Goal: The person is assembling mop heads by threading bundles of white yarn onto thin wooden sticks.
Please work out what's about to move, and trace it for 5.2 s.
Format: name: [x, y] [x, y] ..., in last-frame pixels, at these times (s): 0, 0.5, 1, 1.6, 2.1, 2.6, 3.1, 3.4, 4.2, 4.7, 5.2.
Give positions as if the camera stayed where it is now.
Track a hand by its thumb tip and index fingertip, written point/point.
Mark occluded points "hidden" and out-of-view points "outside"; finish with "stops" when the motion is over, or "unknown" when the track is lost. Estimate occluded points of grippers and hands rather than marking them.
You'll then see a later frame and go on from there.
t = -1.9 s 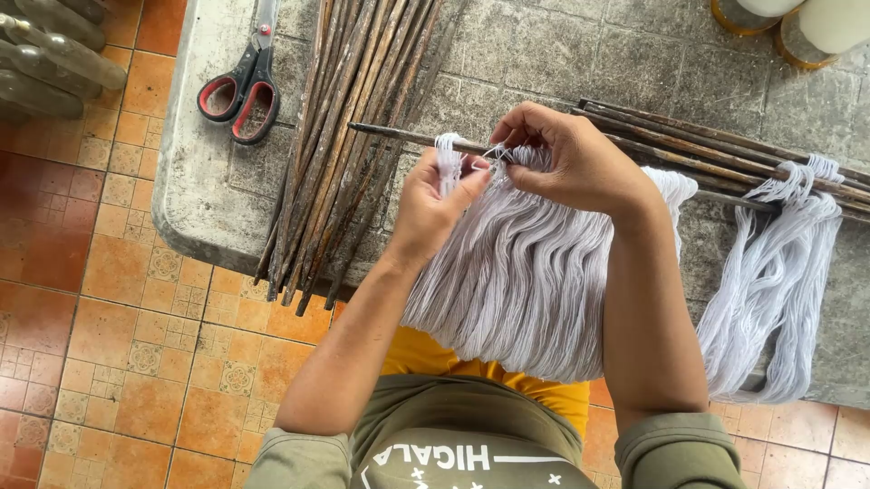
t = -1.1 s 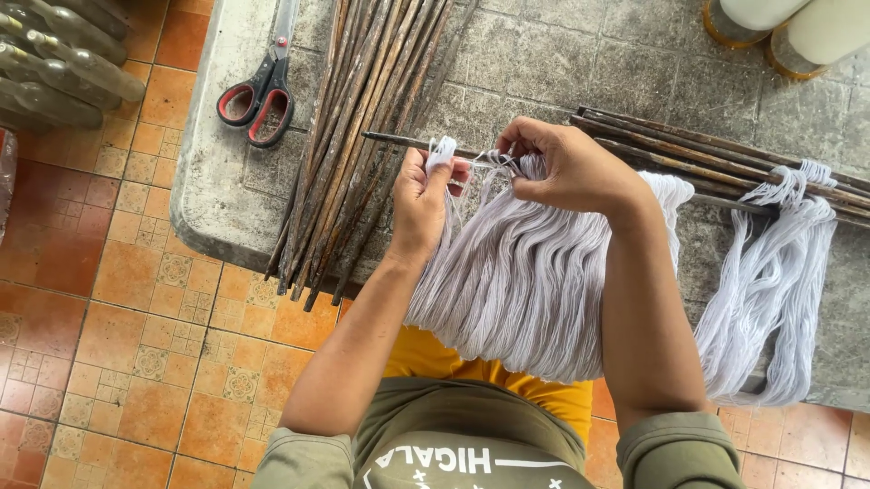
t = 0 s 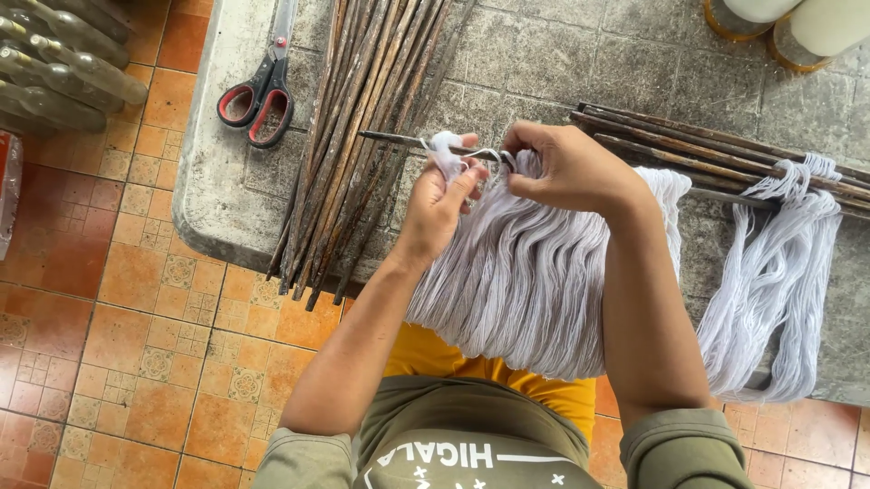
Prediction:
wooden stick loaded with white yarn: [540, 251] [544, 252] [520, 262] [529, 249] [526, 252] [507, 263] [524, 250] [524, 248] [527, 245] stops
small bundle of white yarn: [438, 238] [443, 257] [415, 223] [432, 227] [434, 257] [417, 243] [425, 256] [424, 232] [432, 232] stops
left hand: [474, 170]/[478, 158] [433, 386]/[424, 406] [443, 198]/[429, 168] [465, 175]/[465, 177] [438, 372]/[423, 397] [409, 204]/[402, 162] [400, 386]/[408, 402] [392, 385]/[378, 374] [442, 202]/[433, 181] [429, 197]/[420, 191] [429, 189]/[416, 185]
right hand: [507, 186]/[508, 166] [517, 165]/[484, 147] [450, 158]/[437, 159] [450, 174]/[443, 147] [486, 161]/[433, 149] [422, 172]/[410, 152] [429, 155]/[429, 133] [429, 173]/[424, 144] [440, 179]/[434, 146] [439, 178]/[435, 147] [446, 176]/[436, 144]

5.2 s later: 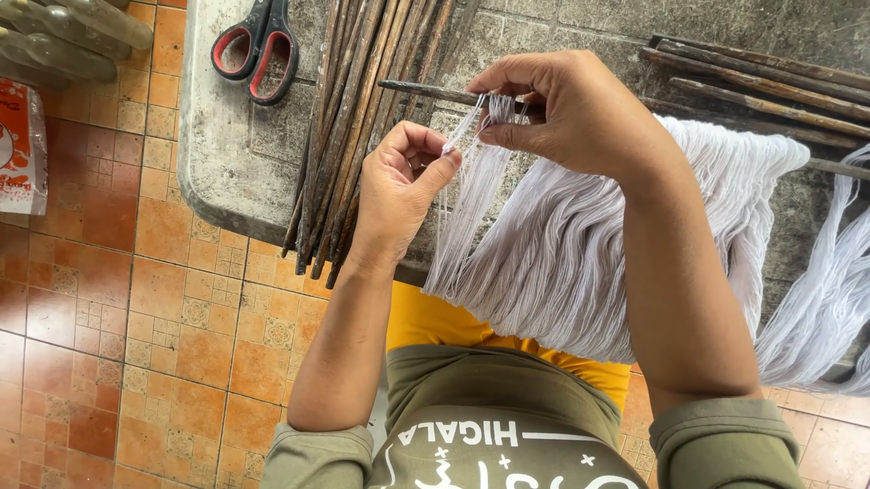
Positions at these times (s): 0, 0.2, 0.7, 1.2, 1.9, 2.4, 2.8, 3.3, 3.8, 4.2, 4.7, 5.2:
small bundle of white yarn: [468, 204] [464, 205] [463, 206] [464, 203] [464, 201] [464, 201] [460, 202] [458, 202] [459, 202] [458, 202] [454, 203] [449, 202]
left hand: [461, 155]/[445, 152] [478, 159]/[474, 151] [483, 162]/[477, 137] [487, 157]/[482, 144] [478, 154]/[472, 159] [484, 153]/[481, 150] [475, 155]/[458, 153] [485, 155]/[482, 150] [485, 153]/[476, 156] [497, 154]/[491, 152] [501, 156]/[497, 152] [494, 157]/[488, 151]
right hand: [482, 140]/[471, 98] [478, 143]/[472, 101] [485, 145]/[474, 99] [490, 145]/[476, 97] [494, 147]/[480, 99] [497, 148]/[476, 96] [503, 146]/[477, 94] [499, 145]/[476, 96] [497, 143]/[481, 95] [498, 144]/[483, 90] [512, 132]/[490, 91] [514, 148]/[498, 98]

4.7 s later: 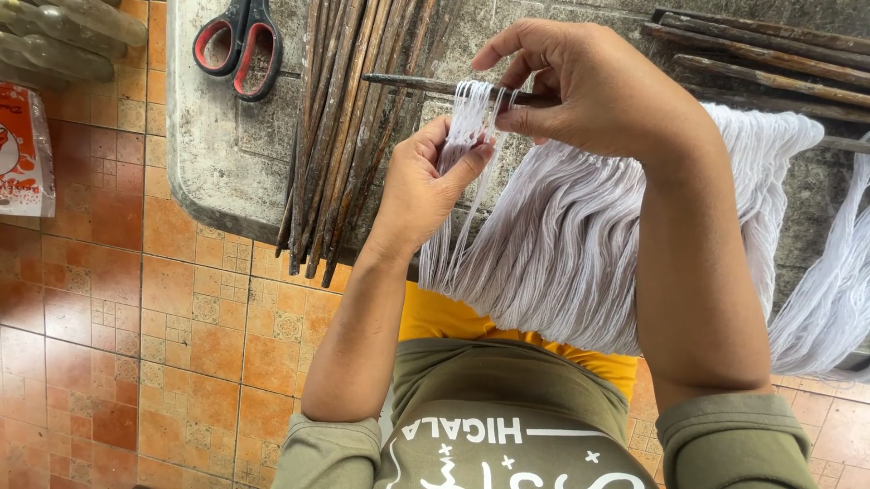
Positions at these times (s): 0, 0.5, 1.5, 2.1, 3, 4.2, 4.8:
thin wooden stick: hidden hidden hidden hidden hidden [460, 272] [396, 291]
small bundle of white yarn: [444, 197] [439, 196] [446, 180] [460, 209] [441, 200] [449, 188] [454, 188]
left hand: [492, 146]/[488, 142] [484, 147]/[478, 141] [473, 158]/[482, 119] [467, 324]/[421, 333] [409, 124]/[404, 103] [368, 268]/[374, 222] [350, 221]/[341, 178]
right hand: [502, 120]/[477, 77] [505, 138]/[486, 85] [499, 143]/[507, 107] [515, 122]/[490, 102] [506, 122]/[422, 90] [491, 135]/[467, 104] [501, 127]/[485, 91]

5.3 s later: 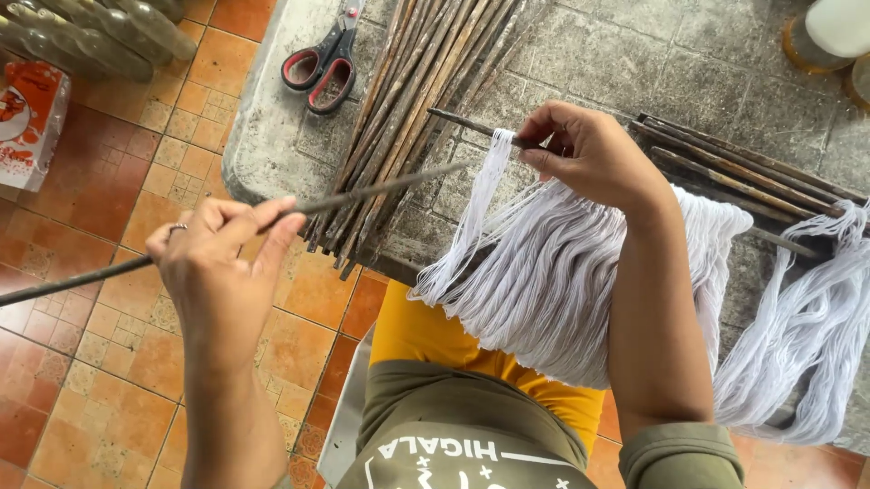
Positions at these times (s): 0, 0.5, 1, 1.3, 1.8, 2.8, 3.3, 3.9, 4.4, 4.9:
wooden stick loaded with white yarn: [582, 268] [582, 264] [567, 265] [573, 276] [573, 276] [588, 247] [560, 263] [559, 256] [570, 258] [565, 267]
thin wooden stick: [224, 231] [255, 204] [379, 240] [269, 236] outside [799, 191] stops
small bundle of white yarn: [473, 215] [474, 213] [461, 198] [419, 216] outside [816, 318] stops
left hand: [301, 220]/[289, 200] [341, 187]/[333, 171] [454, 160]/[452, 160] [420, 151]/[417, 143] outside [569, 400]/[571, 377] [508, 268]/[474, 263] [435, 348]/[408, 353] [530, 189]/[526, 181] [507, 189]/[503, 180]
right hand: [522, 160]/[520, 148] [525, 160]/[514, 143] [514, 174]/[472, 136] [477, 222]/[490, 109] outside [727, 252]/[734, 191] [512, 168]/[520, 158] [523, 140]/[517, 158] [547, 180]/[526, 139] [509, 168]/[508, 143]

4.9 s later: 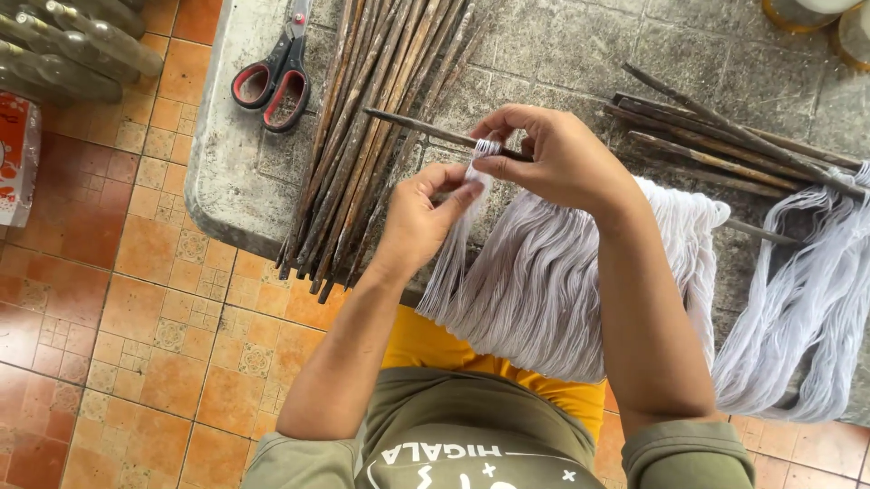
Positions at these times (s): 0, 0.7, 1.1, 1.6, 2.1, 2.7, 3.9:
left hand: [483, 191]/[479, 180] [477, 174]/[470, 184] [492, 187]/[493, 169] [476, 190]/[470, 170] [467, 189]/[459, 185] [464, 179]/[463, 178] [472, 178]/[466, 177]

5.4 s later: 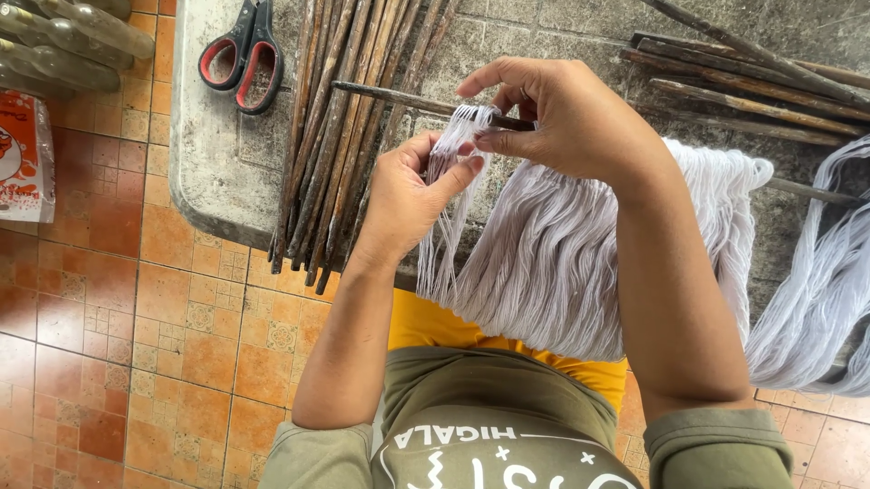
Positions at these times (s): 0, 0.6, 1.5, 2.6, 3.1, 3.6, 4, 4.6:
left hand: [481, 161]/[473, 154] [448, 155]/[443, 162] [442, 147]/[440, 148] [479, 151]/[479, 142] [467, 148]/[452, 164] [463, 148]/[459, 142] [467, 156]/[466, 159] [515, 178]/[498, 155]
right hand: [476, 150]/[462, 100] [484, 144]/[467, 100] [488, 138]/[467, 101] [485, 141]/[464, 100] [488, 153]/[466, 105] [498, 154]/[475, 105] [523, 156]/[507, 121] [509, 153]/[499, 136]

